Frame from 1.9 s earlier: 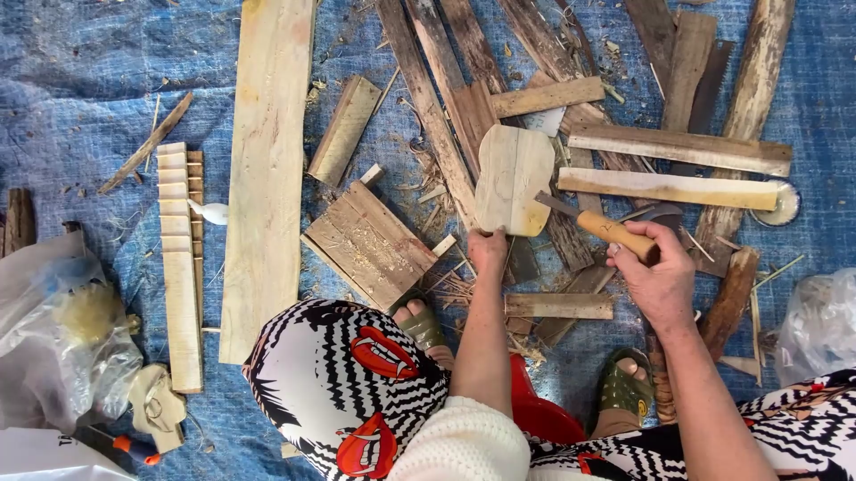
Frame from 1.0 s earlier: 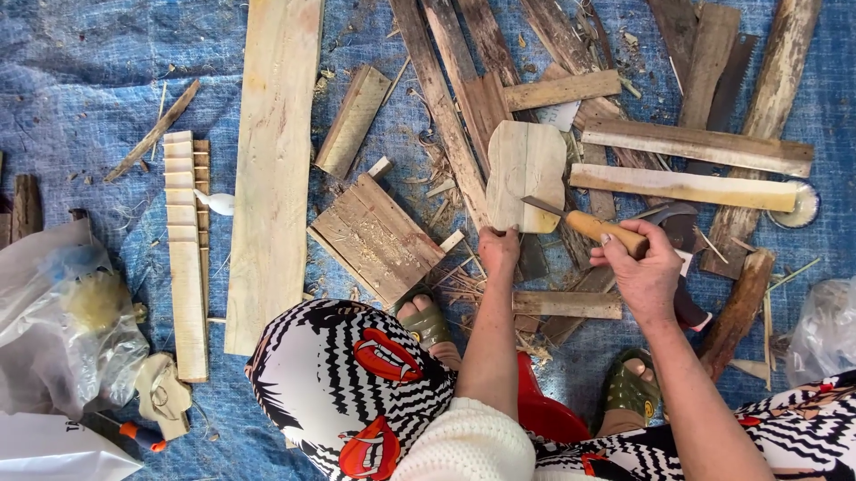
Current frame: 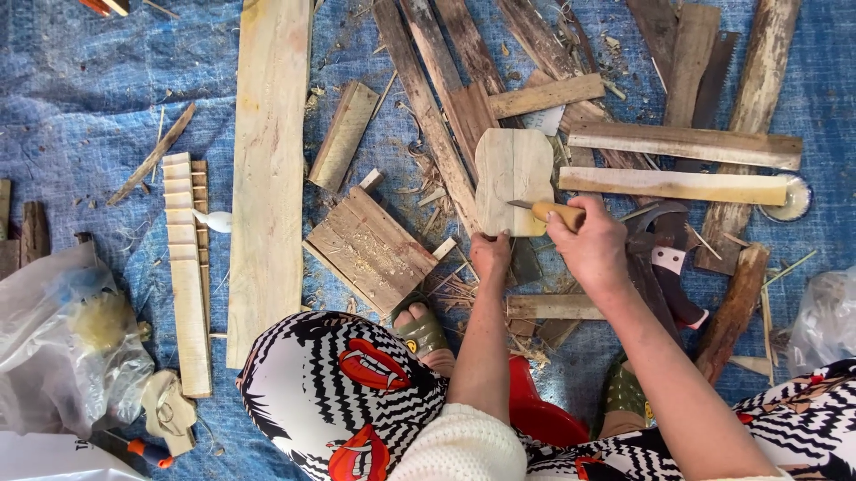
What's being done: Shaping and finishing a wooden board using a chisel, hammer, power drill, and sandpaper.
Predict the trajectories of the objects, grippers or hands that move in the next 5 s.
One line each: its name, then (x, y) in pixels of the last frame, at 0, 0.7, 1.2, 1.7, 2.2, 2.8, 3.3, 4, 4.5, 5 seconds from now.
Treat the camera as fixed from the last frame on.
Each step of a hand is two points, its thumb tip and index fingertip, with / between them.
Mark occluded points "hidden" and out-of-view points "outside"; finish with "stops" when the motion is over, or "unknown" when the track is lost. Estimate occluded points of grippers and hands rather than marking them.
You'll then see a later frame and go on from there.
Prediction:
chisel with wooden handle: (548, 211) (544, 215) (538, 210) (514, 203) (554, 217) (556, 208) (553, 204) (554, 200) (555, 208) (553, 208)
dark claw hammer: (643, 271) (643, 271) (656, 266) (652, 274) (638, 265) (629, 272) (684, 303) (636, 249) (636, 249) (620, 252)
left hand: (505, 231)/(493, 239) (552, 211)/(554, 196) (563, 192)/(546, 202) (542, 179)/(529, 188) (580, 197)/(563, 205) (579, 196)/(565, 199) (576, 186)/(559, 202) (575, 184)/(559, 199) (577, 189)/(559, 202) (577, 196)/(557, 203)
right hand: (556, 214)/(575, 203) (529, 211)/(552, 203) (640, 249)/(657, 246) (645, 276)/(656, 271) (631, 274)/(638, 270) (594, 268)/(602, 230) (648, 272)/(656, 270) (600, 244)/(615, 214) (603, 248)/(618, 207) (579, 233)/(588, 225)

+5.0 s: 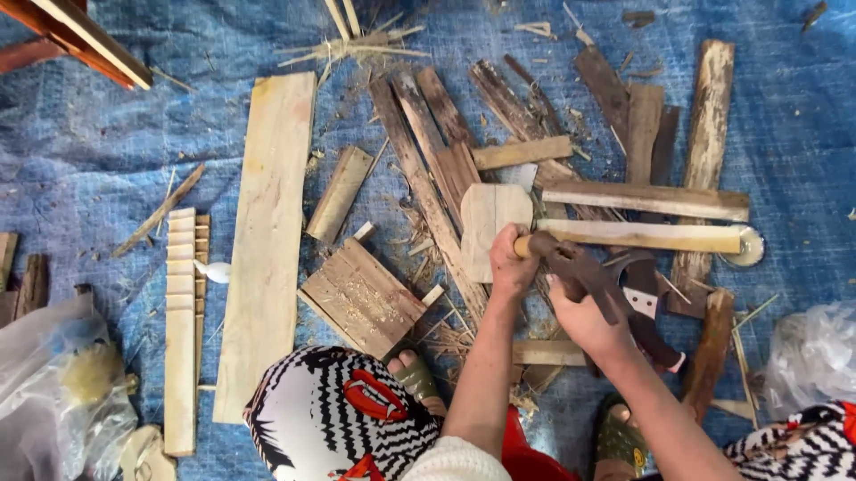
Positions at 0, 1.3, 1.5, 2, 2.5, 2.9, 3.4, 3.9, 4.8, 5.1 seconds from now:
chisel with wooden handle: (523, 246) (542, 260) (539, 263) (567, 265) (560, 267) (555, 267) (545, 264) (525, 242) (499, 216) (487, 223)
dark claw hammer: (579, 281) (620, 270) stops
left hand: (544, 235)/(527, 242) (547, 264)/(537, 245) (533, 263)/(524, 240) (470, 253)/(450, 242) (491, 261)/(480, 266) (495, 262)/(483, 268) (497, 262)/(484, 269) (492, 261)/(480, 266) (519, 230)/(502, 208) (512, 218)/(506, 215)
right hand: (542, 264)/(550, 257) (603, 253)/(601, 233) (555, 292)/(557, 261) (590, 297)/(593, 270) (579, 295)/(579, 271) (572, 294)/(573, 269) (561, 287)/(566, 263) (531, 252)/(536, 238) (496, 204)/(506, 212) (522, 216)/(523, 207)

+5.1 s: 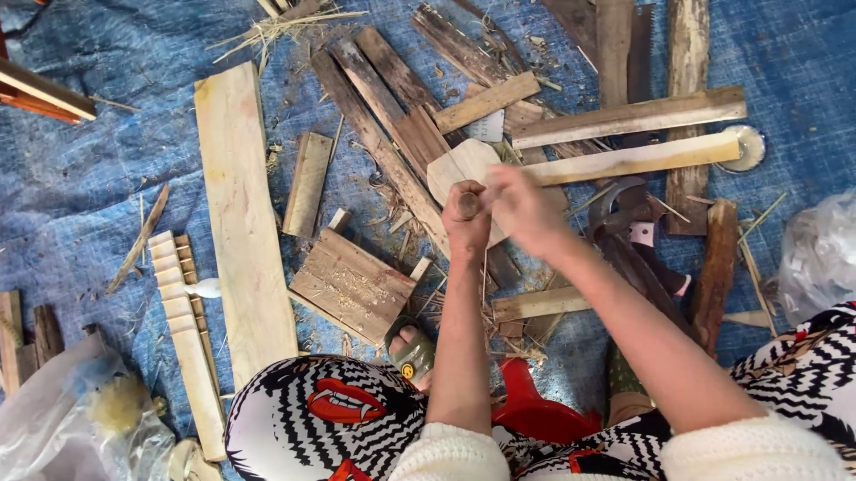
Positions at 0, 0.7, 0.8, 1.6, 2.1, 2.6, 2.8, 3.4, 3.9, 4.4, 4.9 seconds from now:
chisel with wooden handle: (467, 206) (476, 211) (483, 211) (440, 224) (440, 226) (456, 223) (455, 223) (464, 215) (472, 215) (475, 213) (485, 208)
dark claw hammer: (618, 251) (625, 241) (619, 235) (579, 234) (586, 236) (583, 236) (582, 235) (579, 232) (578, 236) (586, 231) (580, 259)
left hand: (492, 196)/(485, 194) (505, 193)/(491, 197) (508, 192)/(495, 196) (462, 206)/(449, 208) (449, 208)/(440, 212) (471, 207)/(465, 211) (472, 204)/(464, 210) (487, 195)/(476, 197) (496, 195)/(482, 196) (495, 199)/(483, 202) (501, 205)/(493, 201)
right hand: (492, 201)/(494, 189) (619, 250)/(633, 243) (610, 238)/(622, 232) (569, 240)/(584, 232) (570, 240)/(581, 234) (566, 240)/(576, 236) (566, 240)/(575, 236) (564, 239)/(575, 235) (563, 243)/(575, 239) (575, 233)/(587, 227) (564, 268)/(554, 244)

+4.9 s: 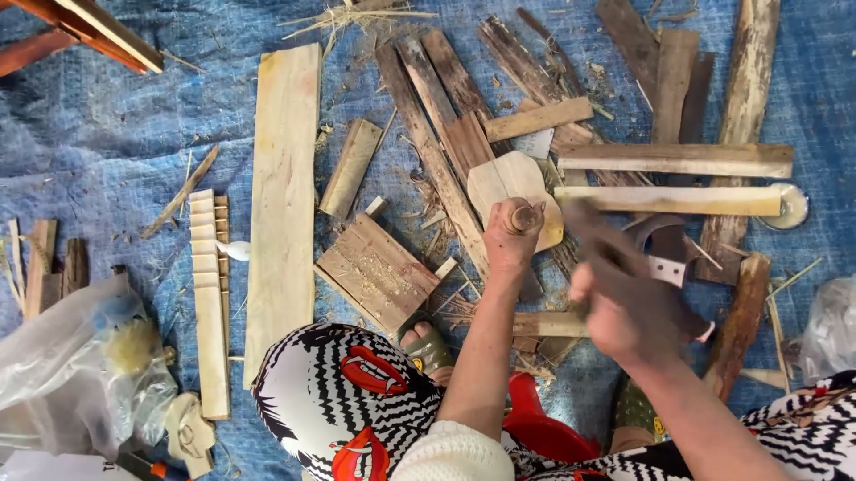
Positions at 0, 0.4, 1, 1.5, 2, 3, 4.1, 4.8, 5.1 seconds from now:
chisel with wooden handle: (520, 218) (529, 213) (534, 220) (534, 216) (531, 218) (516, 230) (566, 253) (556, 240) (534, 221)
dark claw hammer: (615, 274) (631, 288) (699, 357) (757, 366) (746, 368) (653, 279) stops
left hand: (537, 218)/(529, 213) (547, 213)/(534, 209) (552, 208)/(538, 211) (553, 208)/(539, 212) (551, 213)/(536, 214) (544, 234)/(534, 219) (520, 256)/(502, 255) stops
right hand: (596, 282)/(590, 257) (624, 306)/(597, 246) (656, 342)/(615, 282) (712, 374)/(648, 314) (691, 310)/(653, 311) (597, 222)/(605, 212) (580, 264)/(586, 250) (562, 254)/(568, 232) (531, 235)/(532, 215)

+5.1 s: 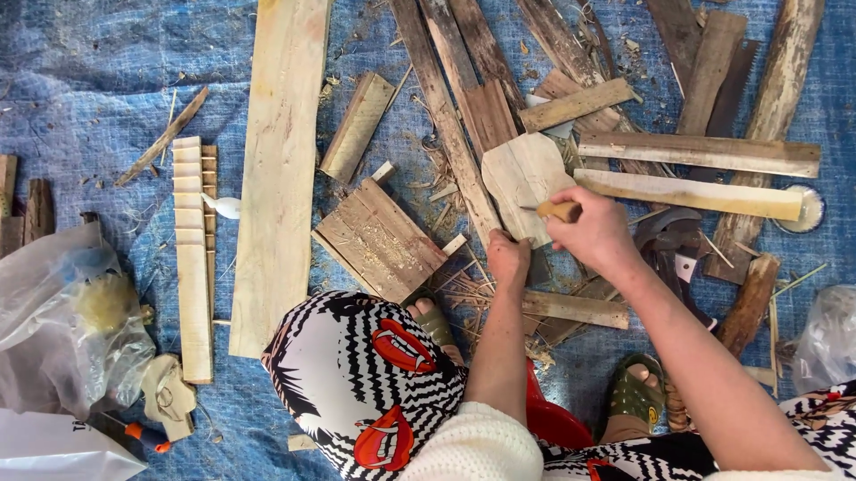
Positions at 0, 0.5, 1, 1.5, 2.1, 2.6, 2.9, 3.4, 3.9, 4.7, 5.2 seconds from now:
rounded pale wooden board: (528, 190) (525, 183) (554, 182) stops
chisel with wooden handle: (555, 210) (540, 188) (525, 191) (538, 201) (546, 203) (547, 204) (549, 200) (553, 201) (556, 208) stops
dark claw hammer: (661, 265) (661, 265) (661, 265) (654, 271) (656, 239) (601, 243) (710, 317) (701, 296) (684, 283) (667, 295) (773, 398)
left hand: (527, 241)/(509, 239) (530, 233)/(507, 223) (557, 197)/(540, 175) (566, 187)/(552, 192) (573, 190)/(557, 199) (570, 196)/(563, 200) (572, 198)/(559, 198) (572, 203)/(563, 199) (569, 210)/(563, 204) (580, 198)/(564, 201) (573, 205)/(559, 204)
right hand: (551, 225)/(552, 203) (531, 198)/(531, 187) (511, 191)/(527, 188) (646, 278)/(664, 267) (639, 255)/(648, 254) (579, 257)/(594, 249) (632, 286)/(643, 280) (623, 297)/(634, 295) (624, 291)/(635, 286) (634, 279)/(631, 307) (667, 319)/(701, 311)

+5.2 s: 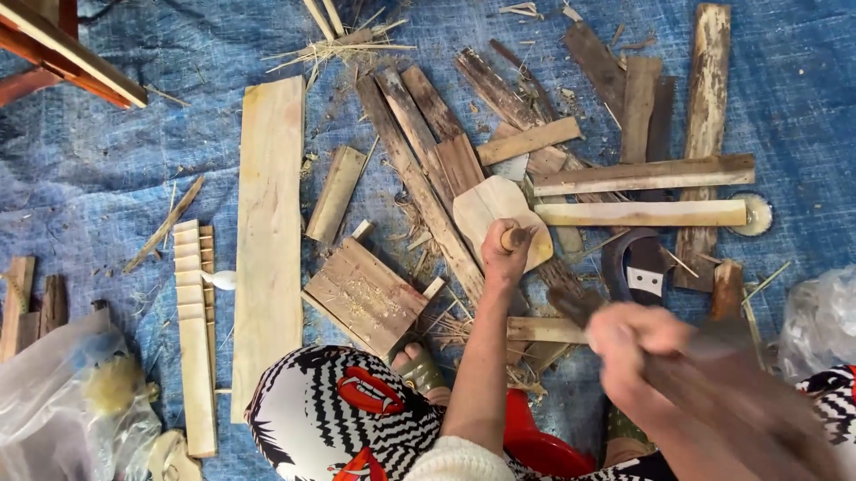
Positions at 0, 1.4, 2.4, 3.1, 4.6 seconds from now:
rounded pale wooden board: (502, 222) (488, 236) (496, 216) (489, 230) (564, 222)
chisel with wooden handle: (514, 238) (544, 236) (586, 222) (590, 229) hidden
dark claw hammer: (702, 387) (622, 287) stops
left hand: (532, 232)/(519, 233) (536, 287)/(531, 273) (492, 283)/(482, 277) (506, 257)/(472, 256) (517, 222)/(521, 213)
right hand: (603, 325)/(625, 314) (549, 250)/(557, 240) (543, 238)/(569, 228) (537, 234)/(538, 230) (550, 246)/(564, 213)

